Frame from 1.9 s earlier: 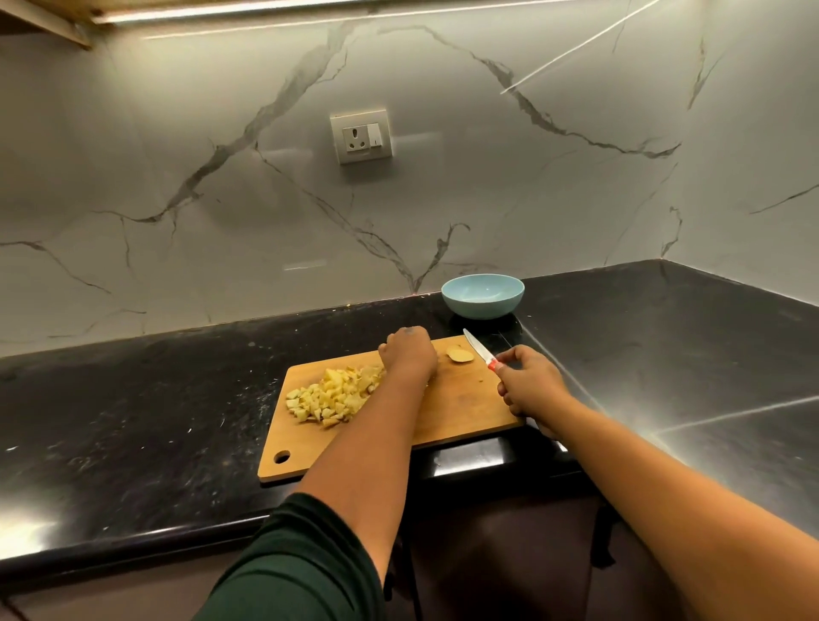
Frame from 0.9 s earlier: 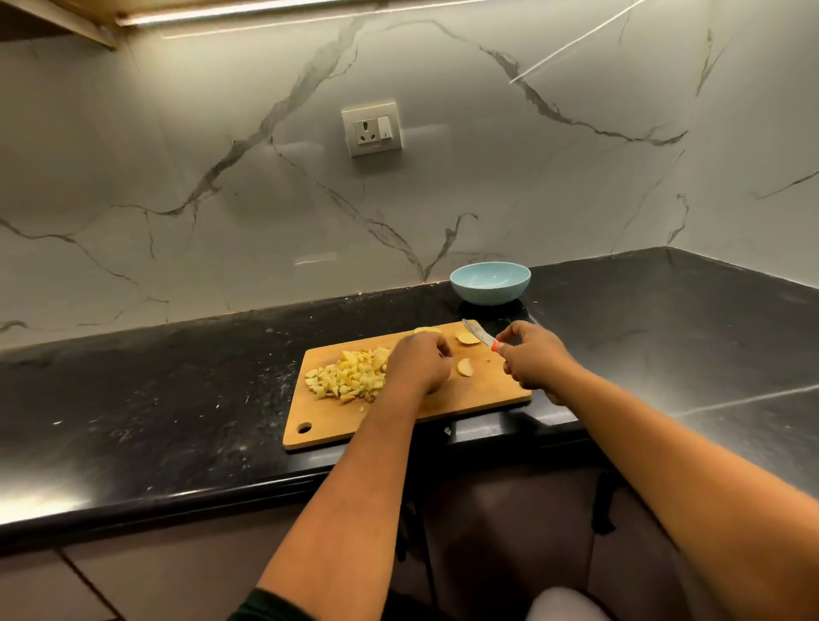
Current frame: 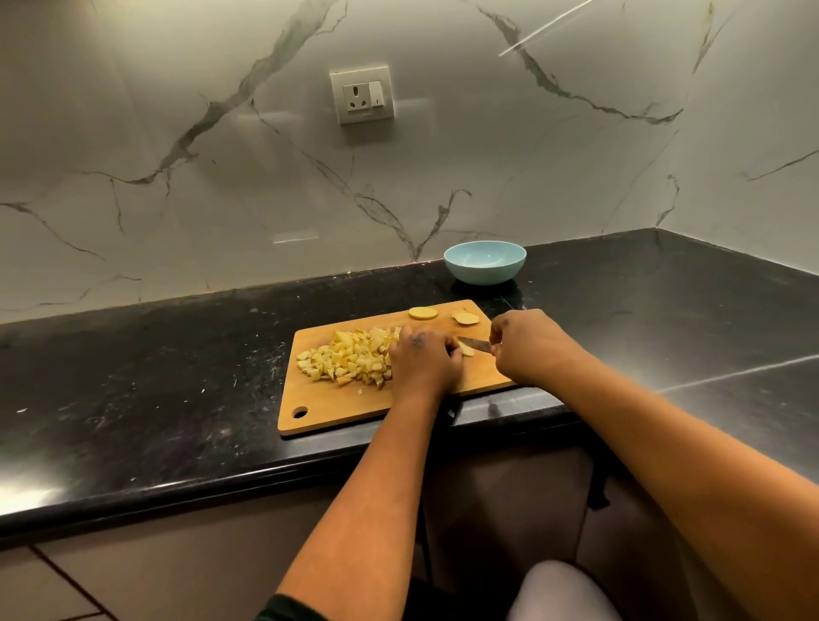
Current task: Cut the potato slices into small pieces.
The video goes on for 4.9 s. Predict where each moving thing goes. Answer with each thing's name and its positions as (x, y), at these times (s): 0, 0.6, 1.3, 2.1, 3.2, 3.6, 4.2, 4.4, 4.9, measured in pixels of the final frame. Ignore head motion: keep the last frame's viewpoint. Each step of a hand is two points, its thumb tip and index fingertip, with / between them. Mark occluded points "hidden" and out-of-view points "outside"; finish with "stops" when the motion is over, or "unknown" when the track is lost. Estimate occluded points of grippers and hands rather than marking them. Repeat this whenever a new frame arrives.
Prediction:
small knife with red handle: (488, 347) (506, 345) (503, 330) (490, 356) (508, 362) (483, 357) (508, 333) (520, 312) (481, 328)
left hand: (458, 341)/(455, 344) (463, 340)/(450, 337) (450, 339)/(461, 328) (457, 349)/(461, 350) (444, 339)/(447, 327) (441, 339)/(437, 318) (446, 341)/(442, 326) (482, 339)/(472, 328) (438, 334)/(439, 328)
right hand: (499, 351)/(489, 338) (505, 338)/(511, 328) (515, 331)/(509, 321) (500, 365)/(489, 357) (522, 364)/(512, 349) (489, 362)/(484, 354) (511, 335)/(511, 331) (522, 312)/(523, 311) (489, 335)/(488, 329)

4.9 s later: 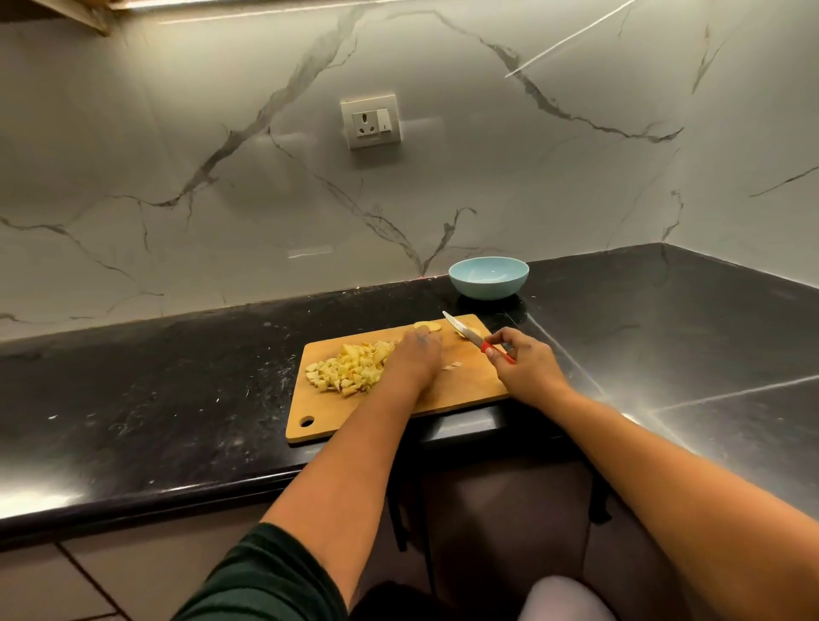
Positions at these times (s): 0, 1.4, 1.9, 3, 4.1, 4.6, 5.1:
small knife with red handle: (480, 342) (502, 337) (502, 338) (487, 378) (479, 381) (473, 377) (490, 392)
round potato slice: (465, 333) (475, 330) (468, 329) (458, 361) stops
left hand: (439, 347)/(441, 342) (473, 332)/(477, 315) (473, 337)/(466, 324) (449, 373)/(463, 360) (447, 374)/(441, 339) (449, 371)/(441, 343) (449, 373)/(444, 346)
right hand: (487, 348)/(486, 343) (517, 340)/(502, 340) (510, 337)/(501, 342) (499, 385)/(491, 384) (489, 389)/(482, 384) (488, 389)/(479, 385) (502, 398)/(495, 395)

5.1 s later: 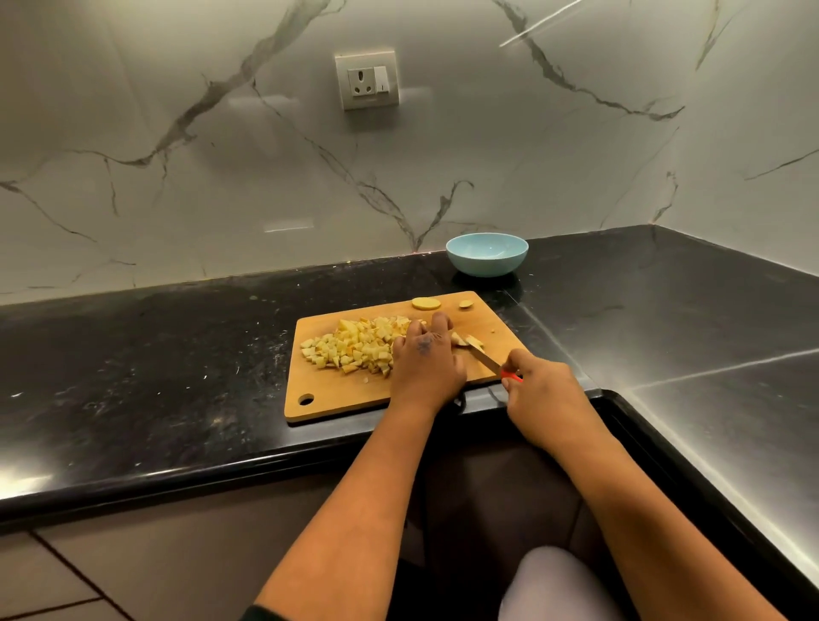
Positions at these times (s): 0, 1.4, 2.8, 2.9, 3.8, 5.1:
small knife with red handle: (499, 370) (508, 323) (511, 359) (510, 352) (470, 350) (498, 365)
round potato slice: (463, 341) (477, 331) (464, 339) (463, 342) (463, 336) (459, 333)
left hand: (454, 351)/(449, 323) (464, 342)/(470, 327) (459, 336)/(459, 321) (455, 336)/(457, 317) (452, 334)/(451, 328) (445, 334)/(446, 320)
right hand: (512, 376)/(504, 372) (512, 330)/(509, 329) (520, 365)/(514, 360) (517, 357)/(513, 352) (483, 360)/(472, 352) (502, 365)/(502, 366)

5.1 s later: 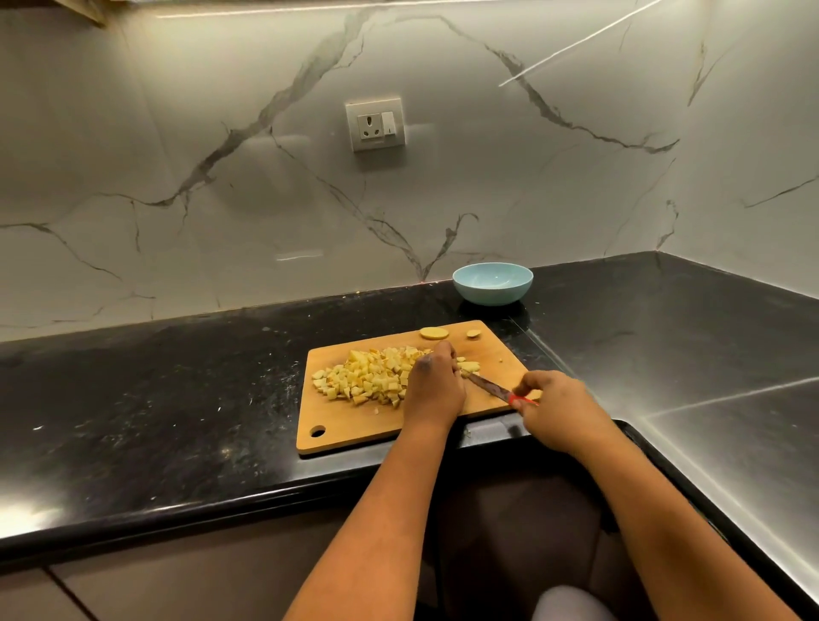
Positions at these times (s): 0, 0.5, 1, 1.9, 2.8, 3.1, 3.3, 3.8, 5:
small knife with red handle: (507, 396) (496, 378) (517, 363) (506, 338) (513, 346) (504, 347) (517, 359) (503, 372) (496, 380)
small potato slice: (472, 334) (472, 334) (472, 334) (472, 334) (480, 355) (477, 369) stops
left hand: (454, 365)/(455, 350) (472, 369)/(456, 336) (451, 349)/(444, 337) (434, 334)/(433, 318) (479, 348)/(479, 341) (477, 364)/(471, 356) (474, 365)/(469, 358) (468, 363)/(465, 351) (468, 364)/(466, 358)
right hand: (511, 395)/(511, 396) (507, 384)/(501, 388) (535, 366)/(524, 372) (508, 335)/(506, 341) (527, 355)/(510, 359) (509, 344)/(511, 347) (522, 365)/(518, 361) (507, 384)/(505, 371) (511, 392)/(498, 386)

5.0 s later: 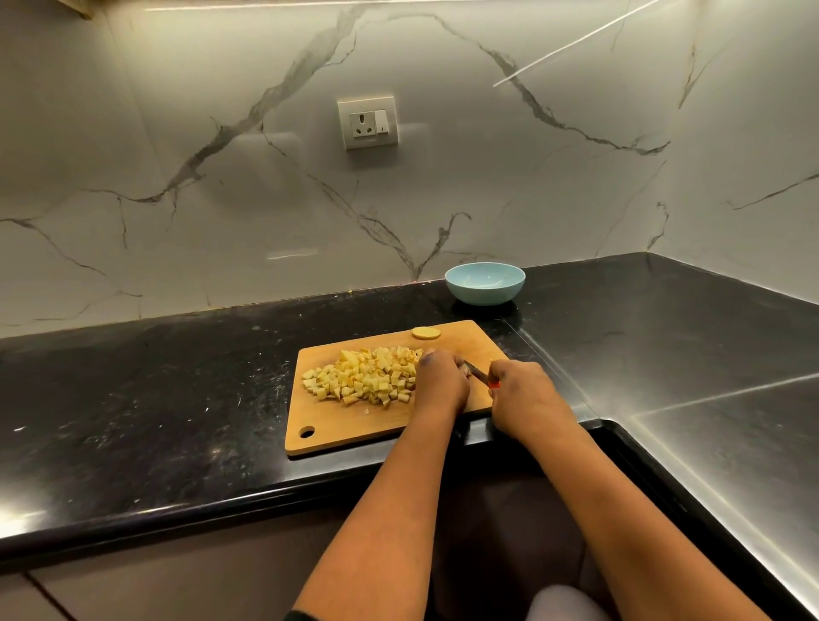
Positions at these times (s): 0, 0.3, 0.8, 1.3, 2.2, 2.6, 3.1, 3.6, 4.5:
small knife with red handle: (486, 380) (510, 389) (497, 373) (490, 370) (501, 384) (510, 372) (489, 386) (475, 378) (521, 361)
right hand: (502, 392)/(489, 386) (523, 394)/(512, 387) (503, 379)/(499, 376) (496, 373)/(494, 368) (520, 394)/(504, 383) (519, 375)/(513, 371) (498, 394)/(493, 388) (497, 396)/(484, 392) (526, 373)/(524, 370)

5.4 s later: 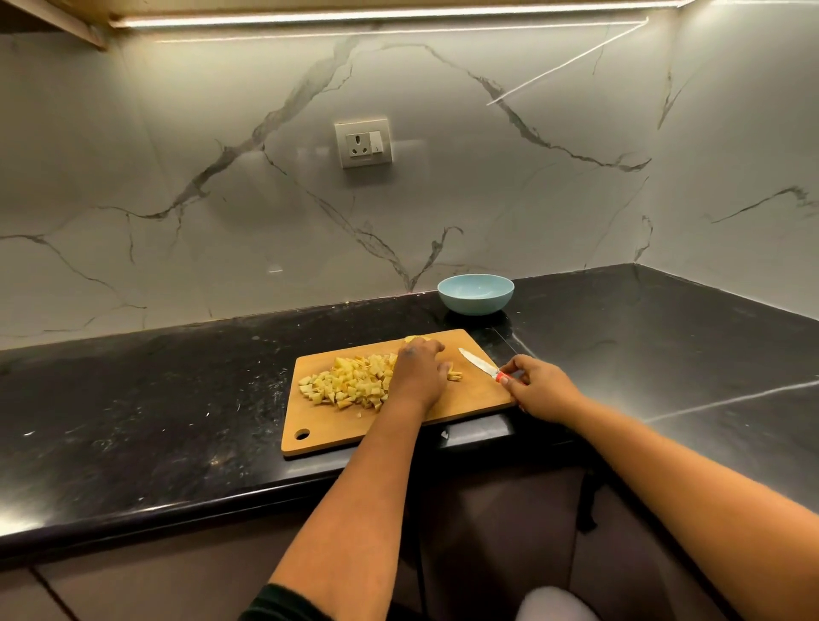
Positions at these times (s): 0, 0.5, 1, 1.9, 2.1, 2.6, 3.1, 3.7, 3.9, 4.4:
small knife with red handle: (496, 374) (496, 369) (484, 370) (479, 381) (498, 380) (484, 365) (473, 380) (501, 383) (493, 347) (495, 361)
left hand: (446, 359)/(442, 341) (444, 364)/(456, 362) (453, 368)/(453, 363) (449, 367)/(451, 364) (449, 367)/(451, 364) (445, 367)/(446, 362) (446, 367)/(447, 363) (448, 368)/(449, 363) (445, 363)/(449, 348) (463, 367)/(465, 363)
right hand: (499, 375)/(499, 376) (500, 373)/(499, 372) (488, 380)/(488, 374) (496, 391)/(483, 378) (506, 375)/(496, 364) (489, 372)/(483, 359) (481, 393)/(475, 384) (510, 379)/(497, 368) (498, 353)/(493, 346) (502, 364)/(501, 362)

